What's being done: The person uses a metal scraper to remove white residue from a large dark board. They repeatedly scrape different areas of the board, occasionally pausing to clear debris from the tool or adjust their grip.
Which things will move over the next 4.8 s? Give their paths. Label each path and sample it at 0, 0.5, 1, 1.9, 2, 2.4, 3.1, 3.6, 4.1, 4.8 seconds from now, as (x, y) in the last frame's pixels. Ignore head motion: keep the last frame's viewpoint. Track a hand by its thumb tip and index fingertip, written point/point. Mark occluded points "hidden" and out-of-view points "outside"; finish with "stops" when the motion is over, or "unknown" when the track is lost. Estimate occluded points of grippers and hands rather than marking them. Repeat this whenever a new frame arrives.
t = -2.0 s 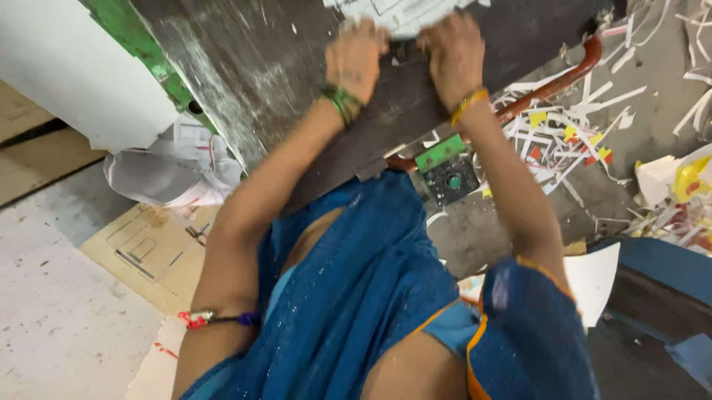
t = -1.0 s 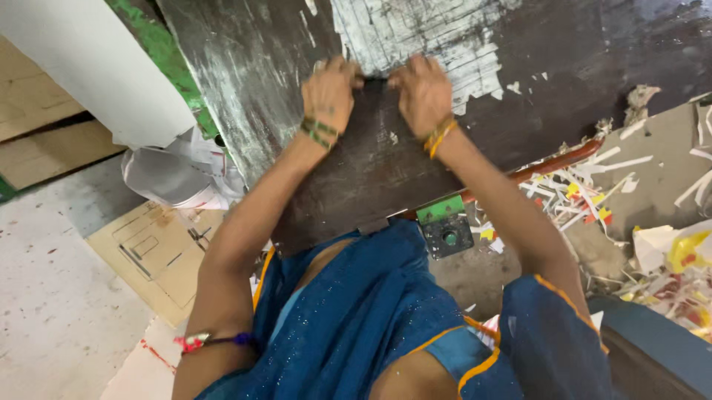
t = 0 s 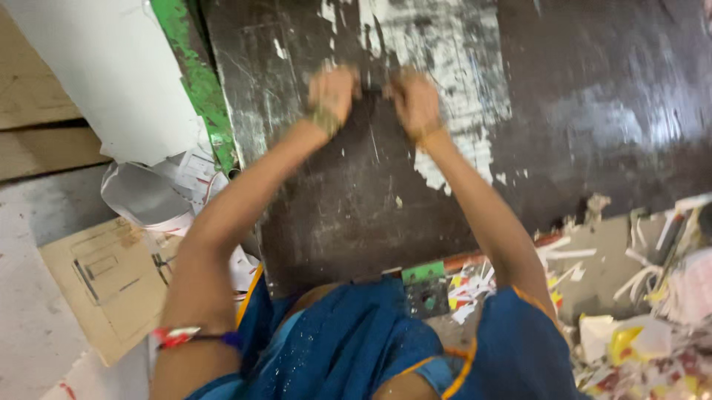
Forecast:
flat blue metal scraper blade: (373, 89) (370, 21) outside (594, 135) (622, 155) (629, 153) (620, 216) (632, 152) (582, 242) (379, 125)
left hand: (352, 85)/(353, 87) (347, 16)/(347, 17) outside (430, 190)/(442, 151) (449, 215)/(464, 181) (449, 215)/(462, 194) (449, 217)/(458, 199) (451, 213)/(461, 197) (444, 230)/(454, 204) (356, 129)/(364, 125)
right hand: (393, 89)/(390, 81) (387, 19)/(388, 17) outside (585, 140)/(600, 134) (618, 158)/(642, 152) (628, 160)/(643, 153) (583, 237)/(611, 234) (613, 179)/(628, 156) (556, 252)/(572, 245) (398, 124)/(396, 123)

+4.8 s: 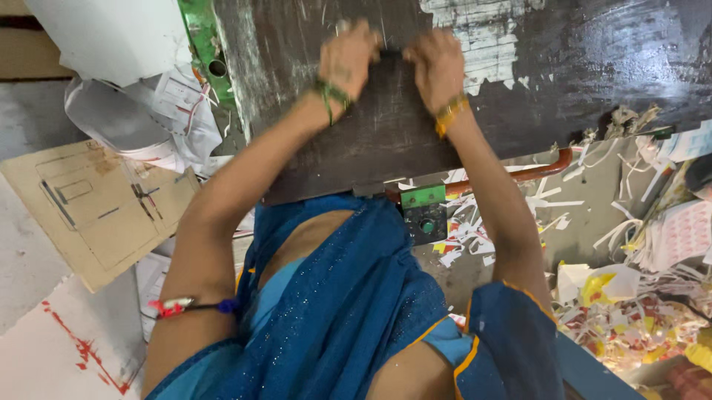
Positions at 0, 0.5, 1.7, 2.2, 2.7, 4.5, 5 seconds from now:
flat blue metal scraper blade: (390, 54) (367, 65) (394, 4) outside outside outside outside
left hand: (363, 58)/(373, 53) (341, 77)/(349, 71) (376, 2)/outside unknown
right hand: (413, 54)/(411, 52) (393, 75)/(385, 72) (413, 1)/(419, 0) outside outside outside outside

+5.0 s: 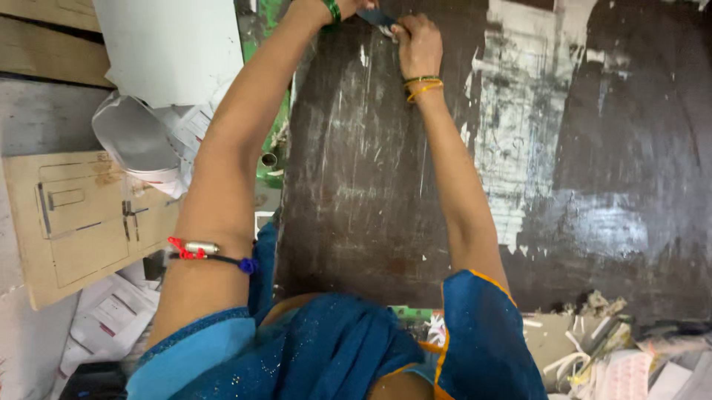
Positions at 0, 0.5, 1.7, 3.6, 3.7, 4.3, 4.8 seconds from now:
flat blue metal scraper blade: (378, 17) (371, 19) (368, 46) hidden hidden (447, 15) outside
right hand: (398, 18)/(404, 16) (390, 15)/(399, 12) (385, 28)/(391, 28) outside outside (462, 52)/(466, 41) outside

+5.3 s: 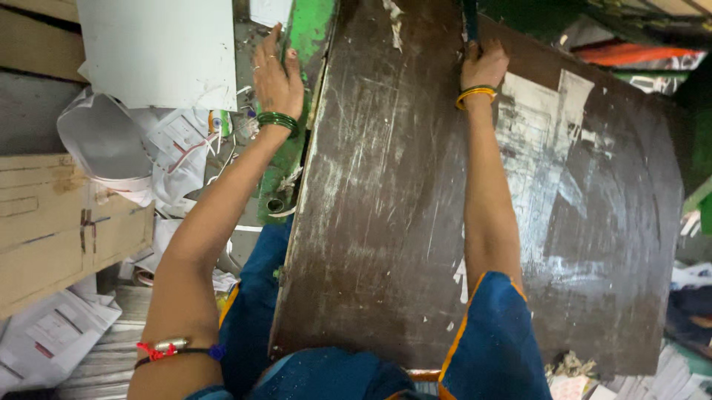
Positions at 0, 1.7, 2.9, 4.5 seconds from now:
flat blue metal scraper blade: (469, 20) (393, 212) hidden (549, 247)
left hand: (289, 50)/(274, 25) (280, 105)/(272, 111) (344, 157)/(341, 138) (299, 127)/(291, 117)
right hand: (470, 36)/(475, 31) (432, 218)/(416, 208) unknown

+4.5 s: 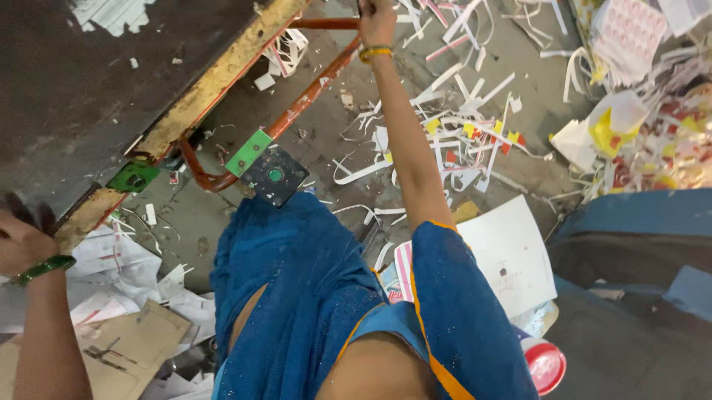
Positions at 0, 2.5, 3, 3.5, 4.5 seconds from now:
flat blue metal scraper blade: (363, 7) hidden outside (396, 2) (374, 21)
left hand: outside/(7, 210) (23, 184)/(25, 189) (57, 170)/(52, 168) (29, 191)/(22, 183) (32, 254)/(20, 246)
right hand: (367, 7)/outside (441, 109)/(457, 111) (418, 16)/(428, 34) unknown

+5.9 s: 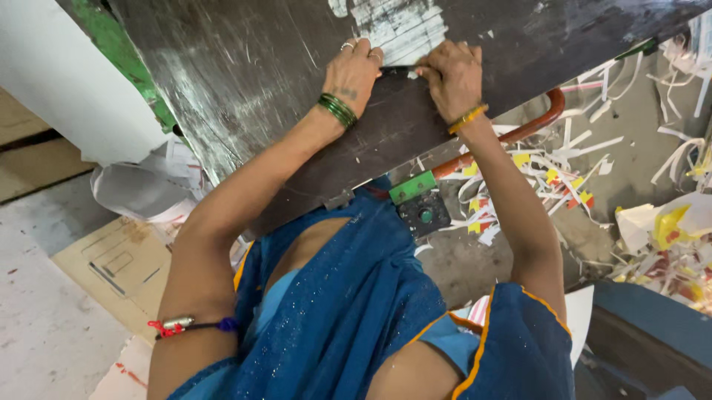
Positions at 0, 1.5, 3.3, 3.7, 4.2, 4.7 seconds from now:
flat blue metal scraper blade: (397, 70) (405, 47) outside (335, 25) (331, 0) outside
left hand: (375, 69)/(373, 57) (384, 61)/(379, 54) (343, 0)/(333, 1) (319, 44)/(312, 42) (312, 8)/(304, 4) outside
right hand: (420, 66)/(421, 64) (435, 54)/(427, 57) unknown

